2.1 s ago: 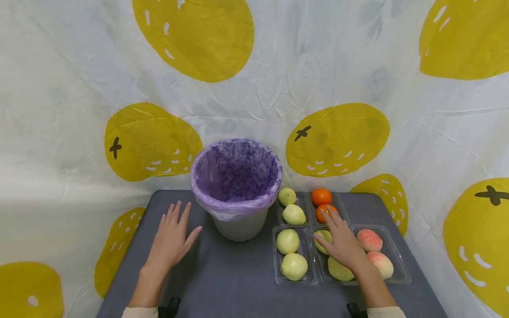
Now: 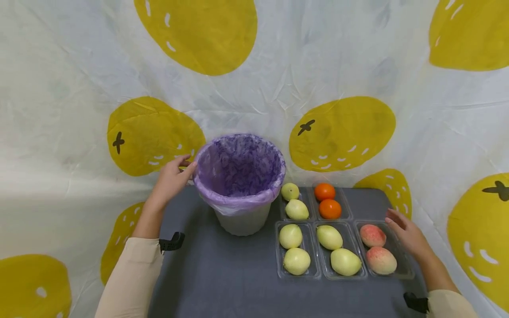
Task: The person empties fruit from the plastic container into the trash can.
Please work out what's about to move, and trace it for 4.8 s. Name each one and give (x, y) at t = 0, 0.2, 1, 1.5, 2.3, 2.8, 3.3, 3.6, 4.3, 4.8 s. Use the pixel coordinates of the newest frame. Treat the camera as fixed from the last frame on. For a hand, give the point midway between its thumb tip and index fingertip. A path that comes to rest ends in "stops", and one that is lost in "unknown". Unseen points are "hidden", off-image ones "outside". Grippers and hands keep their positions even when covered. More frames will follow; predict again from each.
clear plastic tray: (384, 250) (384, 250) (384, 250) (384, 250) (383, 249) (387, 244) (381, 237) (376, 231) (358, 216) (346, 201)
pink peach: (372, 235) (372, 235) (372, 235) (373, 235) (374, 236) (377, 230) (372, 223) (366, 218) (348, 204) (338, 189)
pink and cream peach: (381, 261) (381, 261) (381, 261) (380, 260) (378, 258) (382, 253) (376, 247) (369, 241) (349, 227) (339, 213)
right hand: (394, 215) (398, 217) (401, 235) unknown

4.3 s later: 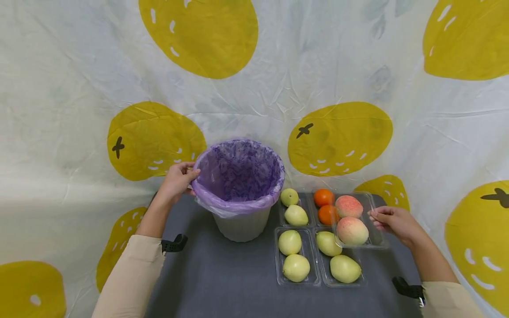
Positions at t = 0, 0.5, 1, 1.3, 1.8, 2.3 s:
clear plastic tray: (359, 220) (346, 205) (335, 188) (328, 178) (317, 163) hidden
pink peach: (348, 208) (338, 193) (327, 175) (321, 166) (311, 150) hidden
pink and cream peach: (352, 231) (340, 215) (328, 198) (324, 188) (312, 173) hidden
right hand: (375, 216) (363, 201) (354, 183) (349, 173) (339, 158) unknown

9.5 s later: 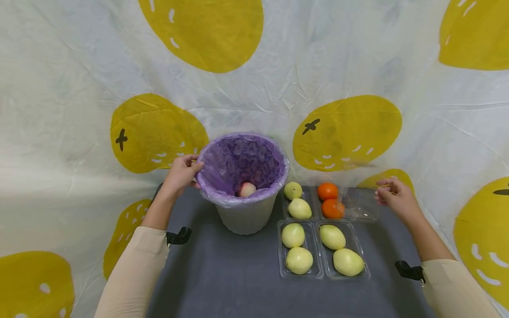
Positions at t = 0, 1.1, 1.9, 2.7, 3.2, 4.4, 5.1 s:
clear plastic tray: (361, 194) (384, 235) hidden (393, 249) stops
right hand: (383, 187) (403, 226) unknown

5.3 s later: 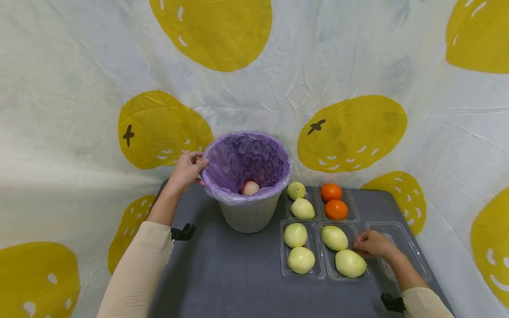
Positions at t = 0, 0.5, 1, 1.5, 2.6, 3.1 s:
clear plastic tray: (344, 251) (345, 253) (348, 249) (348, 241) (343, 198) (340, 165)
pale yellow lemon: (335, 238) (335, 240) (338, 236) (337, 226) (332, 184) (328, 152)
pale yellow lemon: (351, 263) (351, 265) (354, 261) (353, 252) (348, 208) (344, 176)
right hand: (362, 248) (362, 248) (365, 247) (365, 238) (361, 195) (357, 163)

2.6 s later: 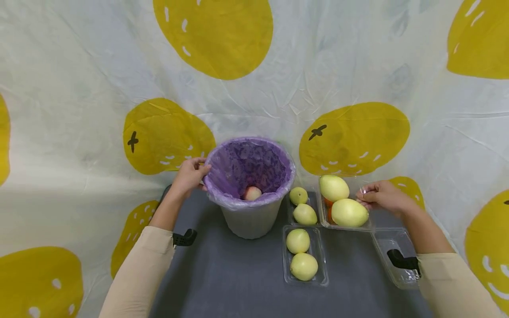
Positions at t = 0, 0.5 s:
clear plastic tray: (345, 202) (341, 169)
pale yellow lemon: (334, 188) (330, 157)
pale yellow lemon: (350, 213) (346, 181)
right hand: (363, 199) (359, 167)

